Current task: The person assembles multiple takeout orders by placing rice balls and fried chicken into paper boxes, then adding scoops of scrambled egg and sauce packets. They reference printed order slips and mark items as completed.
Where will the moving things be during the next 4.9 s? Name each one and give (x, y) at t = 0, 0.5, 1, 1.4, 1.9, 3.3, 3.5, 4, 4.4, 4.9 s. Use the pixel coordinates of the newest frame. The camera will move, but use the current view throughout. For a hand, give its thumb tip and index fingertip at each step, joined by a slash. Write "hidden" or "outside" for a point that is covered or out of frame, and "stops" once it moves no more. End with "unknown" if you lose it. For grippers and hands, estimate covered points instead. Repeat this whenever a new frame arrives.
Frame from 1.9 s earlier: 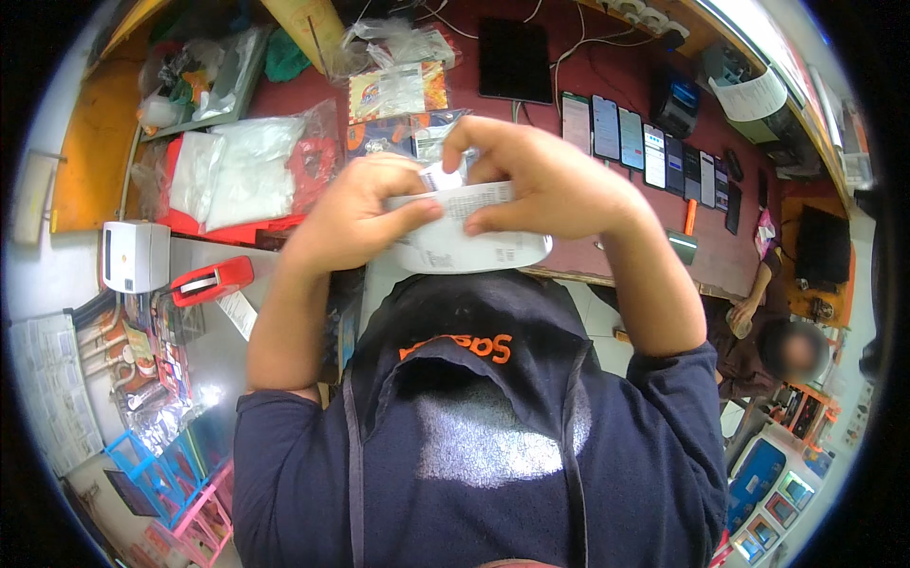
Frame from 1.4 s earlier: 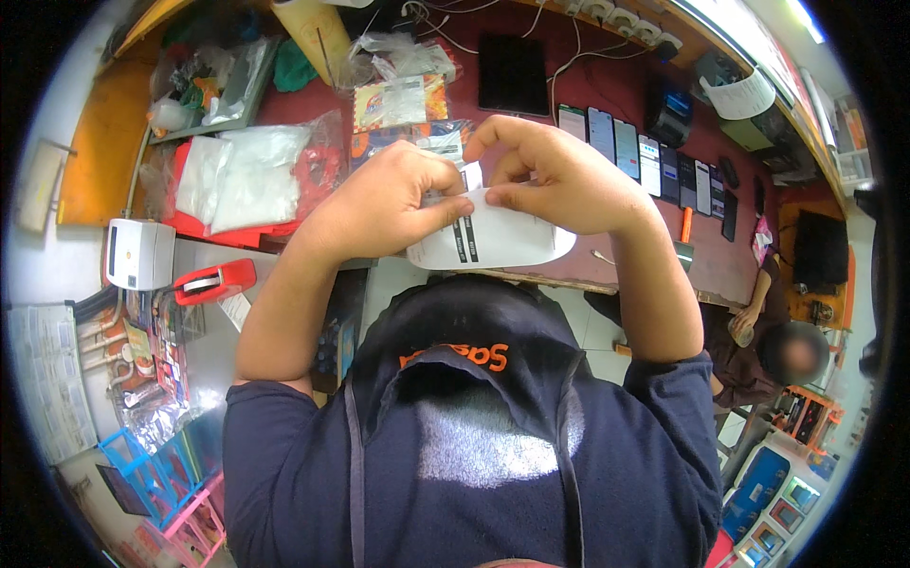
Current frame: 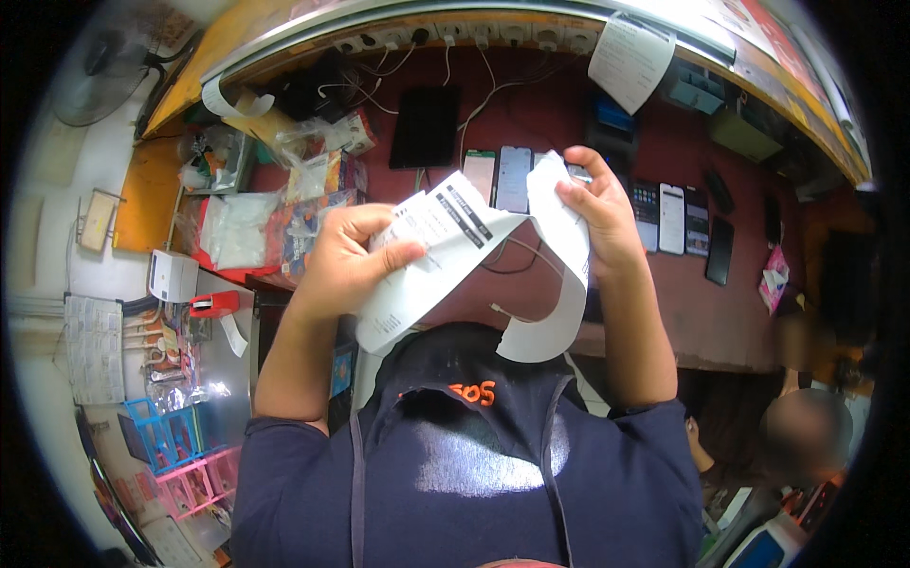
white order slip with black header: (427, 258) (503, 75) (472, 74) (438, 119) (419, 184) (238, 321) (269, 381) (257, 466) (257, 447) (241, 428)
white printed receipt: (560, 256) (561, 138) (525, 55) (502, 27) (537, 39) (537, 39) (537, 39) (537, 39) (537, 39) hidden
small torn paper scrap: hidden hidden hidden hidden hidden (294, 319) (295, 361) (401, 402) (394, 335) hidden
left hand: (422, 251)/(426, 232) (492, 54)/(488, 55) (464, 65)/(457, 60) (440, 127)/(426, 107) (469, 244)/(460, 213) (270, 331)/(278, 317) (277, 381)/(270, 379) (252, 467)/(250, 464) (258, 450)/(252, 448) (255, 427)/(234, 434)
right hand: (558, 188)/(561, 158) (579, 116)/(566, 80) (553, 60)/(541, 19) (536, 39)/(535, 8) (436, 208)/(429, 189) (333, 333)/(335, 300) (297, 356)/(285, 345) (415, 404)/(415, 404) (388, 336)/(390, 333) (389, 253)/(399, 248)

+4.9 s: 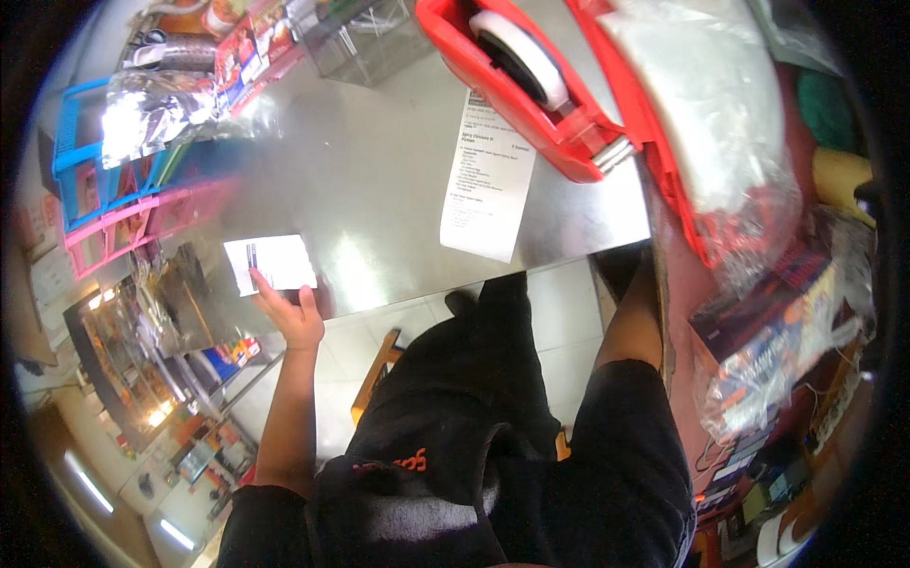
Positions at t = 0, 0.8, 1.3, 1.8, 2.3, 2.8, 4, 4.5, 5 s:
white order slip with black header: (272, 264) (278, 272) (290, 272) (211, 399) (72, 375) (42, 344) hidden (46, 351) (46, 351)
long white order slip: (488, 182) (488, 182) (488, 182) (439, 137) (53, 380) (43, 387) (56, 395) (68, 407) (68, 407)
steel pan lid: hidden hidden hidden (158, 336) (158, 336) (158, 336) (158, 336) (158, 336) (181, 302)
left hand: (305, 284)/(251, 268) (304, 301)/(260, 271) (319, 327)/(275, 282) (223, 408)/(210, 401) (75, 379)/(66, 379) (46, 345)/(39, 344) (42, 343)/(40, 343) (75, 361)/(66, 368) (235, 426)/(229, 427)
right hand: (650, 223)/(655, 225) (672, 257)/(671, 262) (593, 213)/(625, 199) (509, 124)/(541, 82) (52, 331)/(30, 299) unknown

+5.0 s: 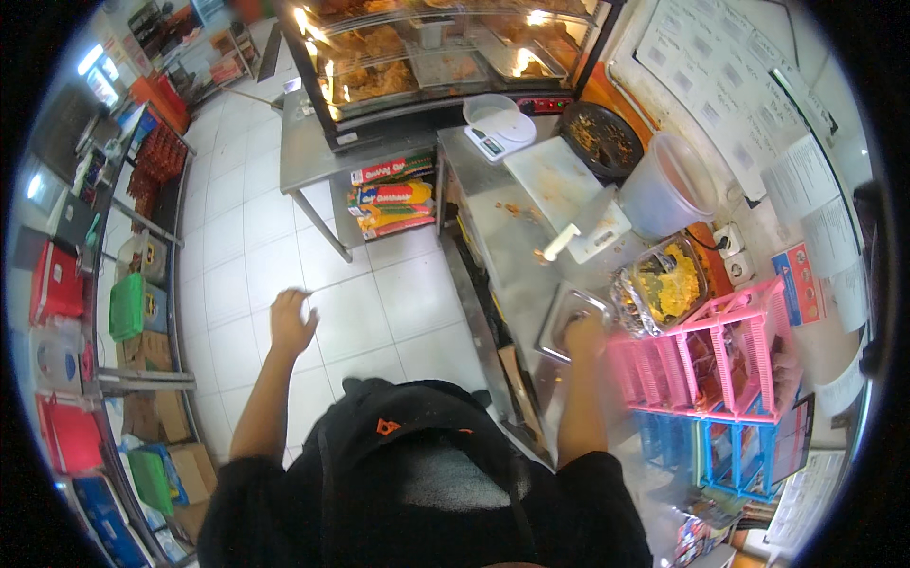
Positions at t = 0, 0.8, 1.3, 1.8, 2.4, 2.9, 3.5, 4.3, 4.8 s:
steel pan lid: (572, 324) (315, 186) (158, 196) (121, 180) (99, 185) hidden hidden hidden hidden
left hand: (313, 313)/(309, 295) (158, 276)/(156, 270) (154, 258)/(168, 264) (149, 256)/(154, 263) (121, 239)/(126, 244) (118, 272)/(123, 270) (103, 333)/(111, 332) (179, 271)/(189, 246) (345, 249)/(348, 219)
right hand: (577, 320)/(588, 311) (320, 181)/(318, 178) (156, 195)/(153, 196) (119, 177)/(117, 176) (88, 188)/(86, 184) unknown

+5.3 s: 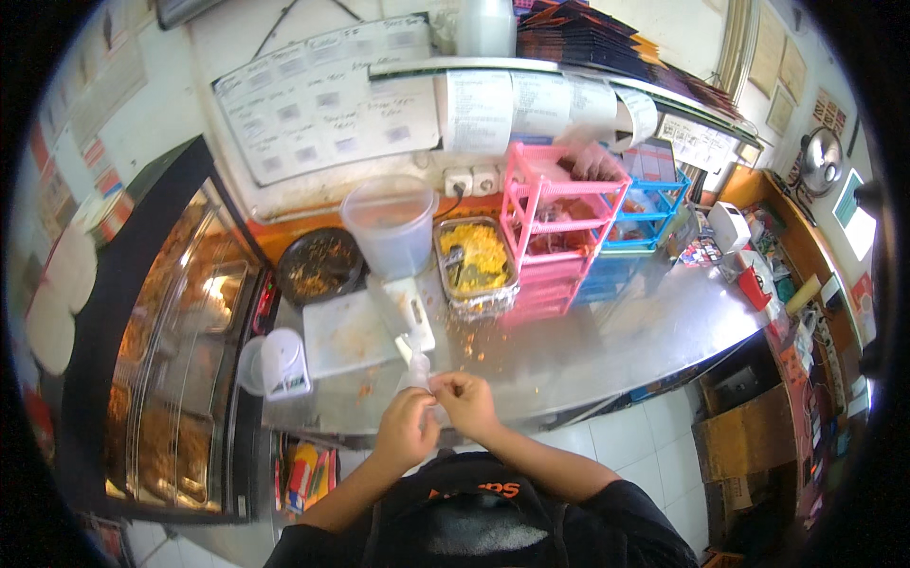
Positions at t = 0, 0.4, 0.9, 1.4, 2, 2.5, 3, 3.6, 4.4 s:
left hand: (429, 417)/(441, 402) (401, 326)/(420, 314) (418, 337)/(412, 323) (425, 331)/(391, 303) (355, 313)/(397, 293) (358, 319)/(405, 295) (327, 319)/(376, 289) (333, 315)/(385, 289) (338, 319)/(390, 299)
right hand: (431, 387)/(430, 384) (416, 383)/(415, 378) (416, 348)/(414, 345) (407, 381)/(405, 369) (415, 368)/(415, 364) (418, 387)/(415, 385) (512, 203)/(557, 173) (526, 182)/(560, 147) (521, 189)/(554, 154)

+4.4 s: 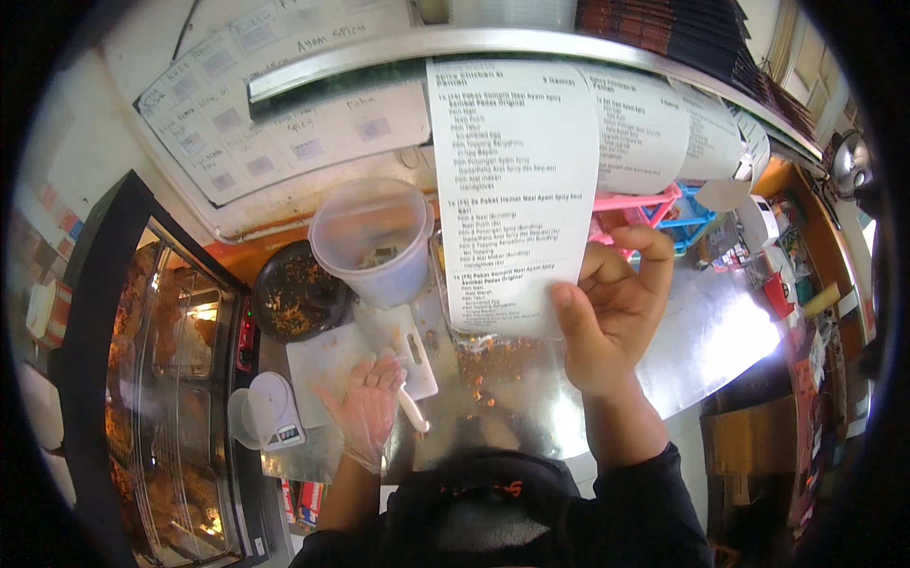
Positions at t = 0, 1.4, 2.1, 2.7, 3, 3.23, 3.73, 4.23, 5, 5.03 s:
printed paper takeout box: hidden hidden hidden hidden hidden (711, 43) (720, 212) (690, 335) (683, 318) (681, 318)
left hand: (312, 385)/(370, 360) (306, 379)/(354, 356) (289, 456)/(330, 407) (472, 539)/(509, 471) (487, 518)/(538, 448) (499, 510)/(551, 438) (543, 475)/(579, 412) (660, 353)/(646, 340) (651, 325)/(642, 326) (649, 325)/(639, 326)
right hand: (551, 288)/(616, 225) (663, 271)/(750, 234) (780, 67)/(773, 46) (726, 73)/(701, 27) (717, 74)/(697, 44) (712, 55)/(701, 42) unknown

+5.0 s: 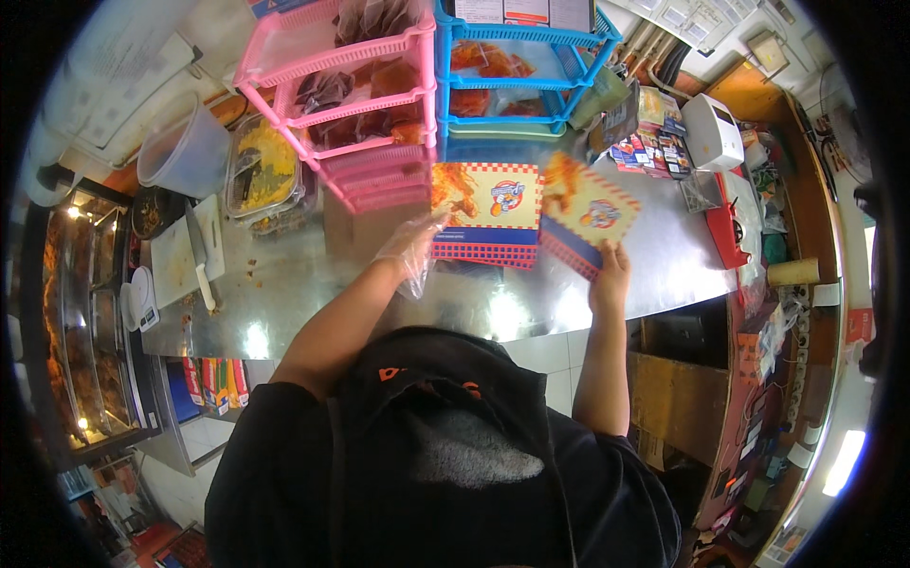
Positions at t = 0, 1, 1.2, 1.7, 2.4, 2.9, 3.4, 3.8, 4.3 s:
printed paper takeout box: (485, 213) (321, 263) (306, 270) (320, 296) (302, 297) (275, 284) stops
printed paper takeout box: (589, 214) (487, 222) (487, 222) (487, 222) (499, 225) (468, 215) (362, 261) (332, 272) (316, 284)
left hand: (449, 217)/(454, 218) (278, 283)/(272, 269) (249, 278)/(220, 268) (294, 307)/(263, 285) (284, 325)/(252, 329) (389, 284)/(355, 228) (357, 245)/(358, 239) (276, 267)/(287, 255) (301, 279)/(280, 251)
right hand: (603, 239)/(592, 230) (363, 233)/(364, 213) (359, 249)/(355, 233) (337, 262)/(327, 240) (462, 242)/(504, 199) (525, 198)/(522, 191) (400, 275)/(373, 244) (379, 224)/(380, 198) (377, 252)/(374, 225)

